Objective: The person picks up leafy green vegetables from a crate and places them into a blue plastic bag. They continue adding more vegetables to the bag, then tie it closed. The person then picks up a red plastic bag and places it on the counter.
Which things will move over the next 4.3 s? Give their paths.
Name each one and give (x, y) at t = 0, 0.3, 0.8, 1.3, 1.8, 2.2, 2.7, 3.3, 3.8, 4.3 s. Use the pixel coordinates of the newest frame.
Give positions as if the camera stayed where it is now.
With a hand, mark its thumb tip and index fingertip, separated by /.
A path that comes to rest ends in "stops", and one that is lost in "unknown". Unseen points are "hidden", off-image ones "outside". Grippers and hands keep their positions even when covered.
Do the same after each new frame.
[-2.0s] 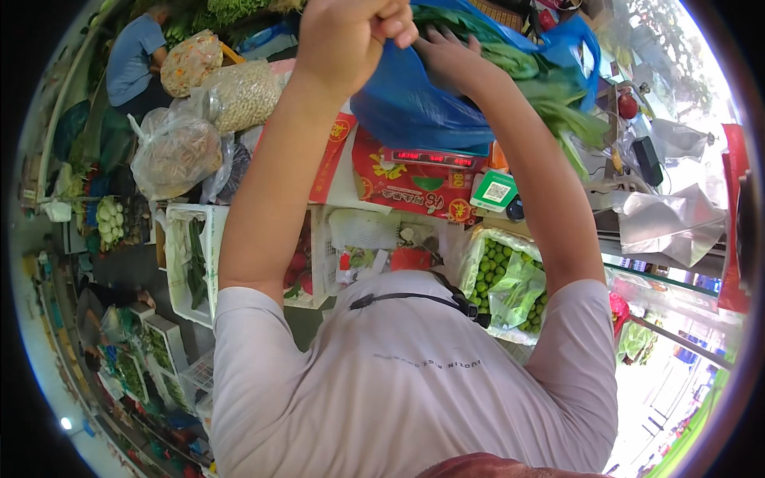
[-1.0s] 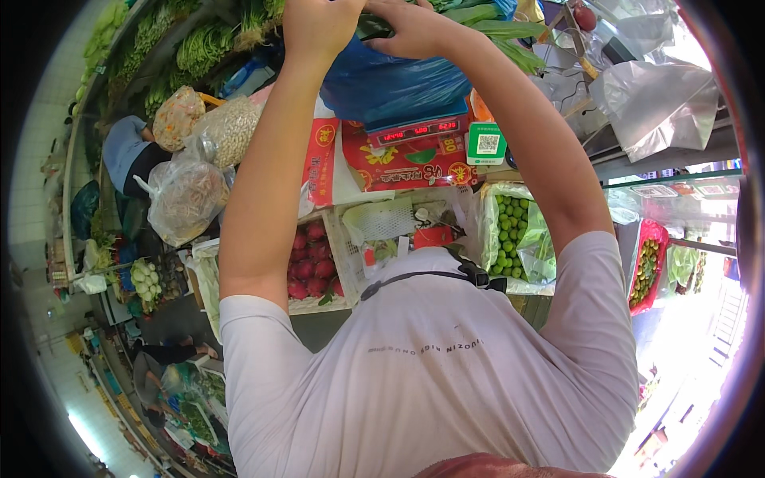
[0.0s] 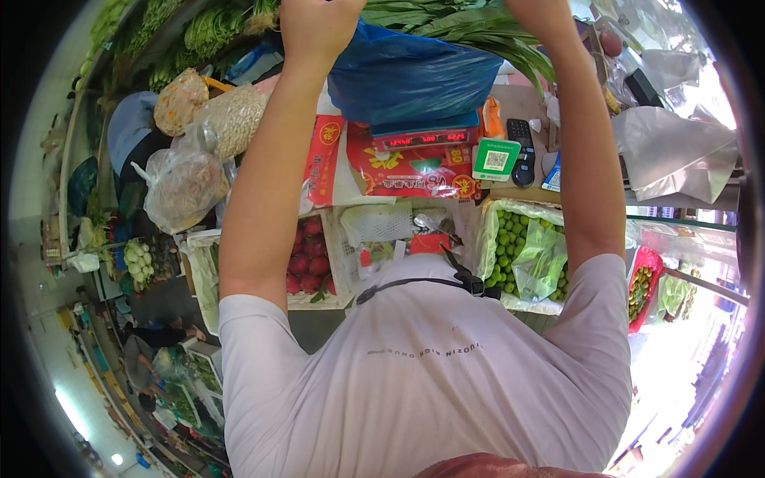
blue plastic bag: (409, 79) (417, 81) (292, 189) (320, 344) (381, 313) (396, 278) (435, 247) (433, 245) (433, 240) (428, 233)
bunch of leafy greens: (457, 24) (449, 19) (311, 148) (337, 341) (406, 325) (396, 284) hidden hidden hidden hidden
left hand: outside outside (114, 200)/(131, 162) (220, 374)/(210, 320) (331, 344)/(343, 315) (316, 263)/(325, 251) (376, 250)/(390, 236) (383, 243)/(396, 243) (375, 242)/(384, 241) (395, 248)/(392, 236)

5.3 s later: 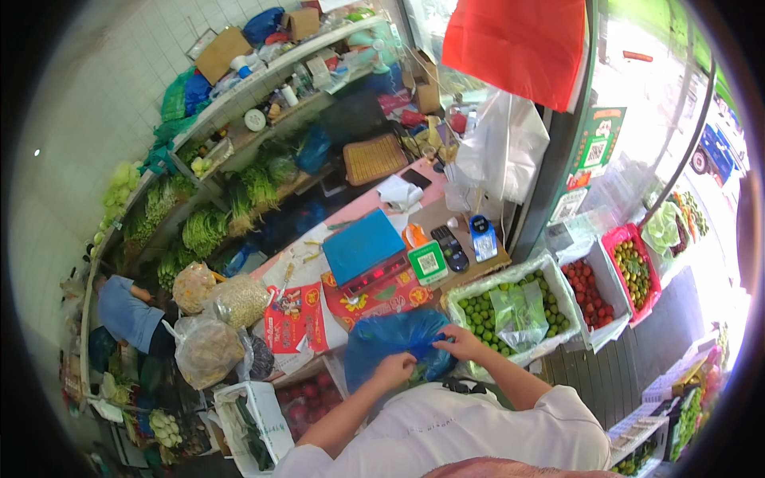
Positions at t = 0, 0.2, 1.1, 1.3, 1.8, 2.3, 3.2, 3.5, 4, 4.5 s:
blue plastic bag: (394, 342) (391, 345) (386, 350) (386, 347) (384, 354) (390, 355) (392, 353) (399, 346) stops
left hand: (415, 367)/(412, 360) (417, 366)/(406, 358) (408, 341)/(410, 346) (412, 348)/(421, 346) (408, 367)/(413, 365) (405, 359)/(401, 360) (409, 365)/(405, 361) (401, 363)/(398, 359) (402, 368)/(398, 363) (391, 365)/(396, 362)
right hand: (435, 347)/(438, 340) (417, 344)/(417, 334) (427, 346)/(431, 341) (403, 379)/(407, 374) (409, 354)/(403, 356) (409, 369)/(403, 354) (409, 364)/(409, 362) (400, 364)/(403, 363) (395, 365)/(402, 366) (396, 364)/(400, 356)

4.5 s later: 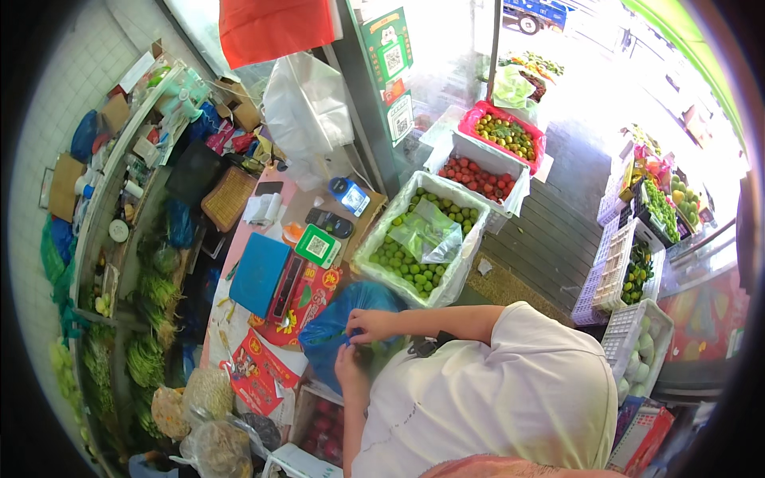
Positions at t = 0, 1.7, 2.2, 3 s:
left hand: (351, 348)/(354, 343) (356, 349)/(357, 350) (353, 362)/(355, 362) (330, 383)/(322, 380)
right hand: (354, 345)/(352, 336) (361, 328)/(364, 324) (357, 329)/(361, 325) (337, 215)/(338, 208)

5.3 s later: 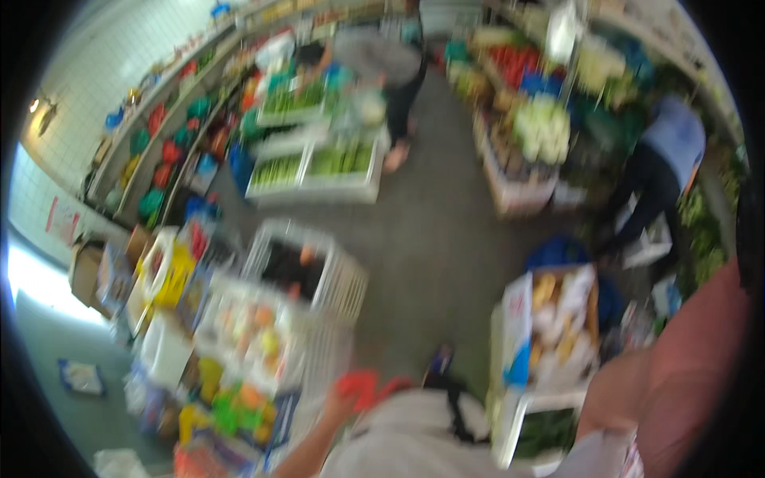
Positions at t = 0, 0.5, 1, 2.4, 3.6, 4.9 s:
red plastic bag: (362, 390) (433, 222) (475, 93) (447, 27) (416, 20) (401, 15)
knotted green plastic bag: hidden hidden hidden (356, 46) (356, 46) (358, 28)
left hand: (362, 388)/(364, 377) (425, 212)/(424, 209) (472, 90)/(471, 90) (430, 28)/(427, 32) (409, 18)/(407, 21) (401, 15)/(398, 17)
right hand: (546, 320)/(556, 240) (533, 31)/(532, 19) unknown

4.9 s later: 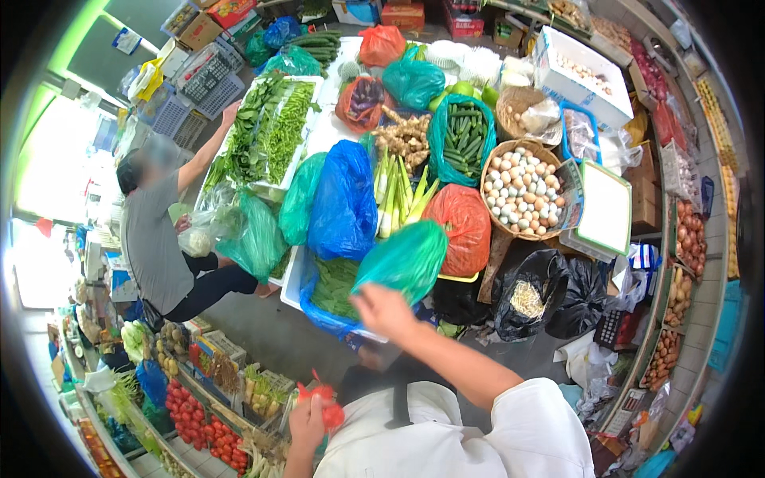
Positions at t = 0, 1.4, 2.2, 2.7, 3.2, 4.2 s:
red plastic bag: (323, 406) (257, 355) (270, 359) (284, 371) (274, 346) (285, 360)
knotted green plastic bag: (403, 261) (286, 350) (303, 332) (303, 335) (300, 328) (302, 323)
left hand: (325, 406)/(320, 393) (278, 349)/(277, 340) (276, 351)/(274, 341) (283, 347)/(285, 337) (275, 332)/(280, 326) (292, 330)/(292, 322)
right hand: (355, 300)/(366, 301) (298, 299)/(287, 292) (286, 353)/(284, 347) (288, 353)/(292, 341) (284, 335)/(295, 327) (289, 334)/(293, 325)

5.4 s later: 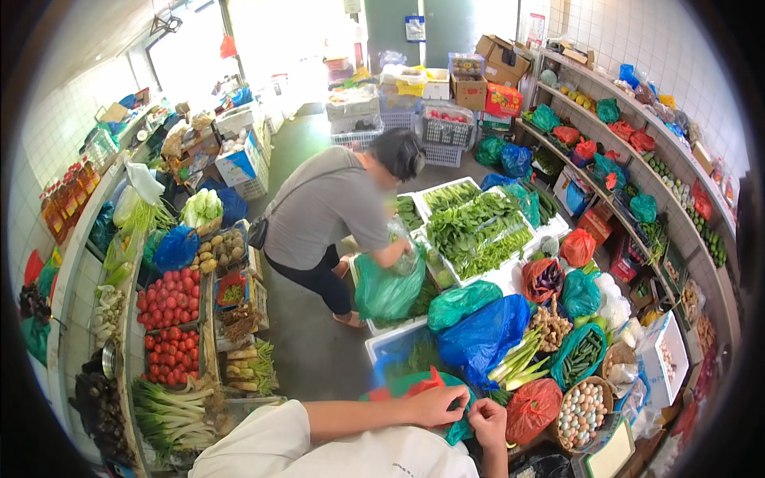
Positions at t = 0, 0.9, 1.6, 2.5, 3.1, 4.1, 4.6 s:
red plastic bag: (421, 387) (424, 385) (434, 404) (434, 407) (436, 386) (432, 391) (423, 394)
knotted green plastic bag: (440, 404) (464, 401) (474, 410) (476, 401) (475, 403) (472, 408) (466, 408)
left hand: (462, 414)/(461, 406) (451, 408)/(452, 400) (451, 398)/(458, 396) (456, 405)/(459, 405) (461, 410)/(464, 405) (457, 414)/(459, 409) (456, 417)/(460, 411)
right hand: (468, 414)/(470, 412) (481, 408)/(480, 399) (500, 372)/(499, 367) (474, 413)/(480, 410) (477, 412)/(476, 416) (469, 414)/(470, 416) (468, 419)/(471, 418)

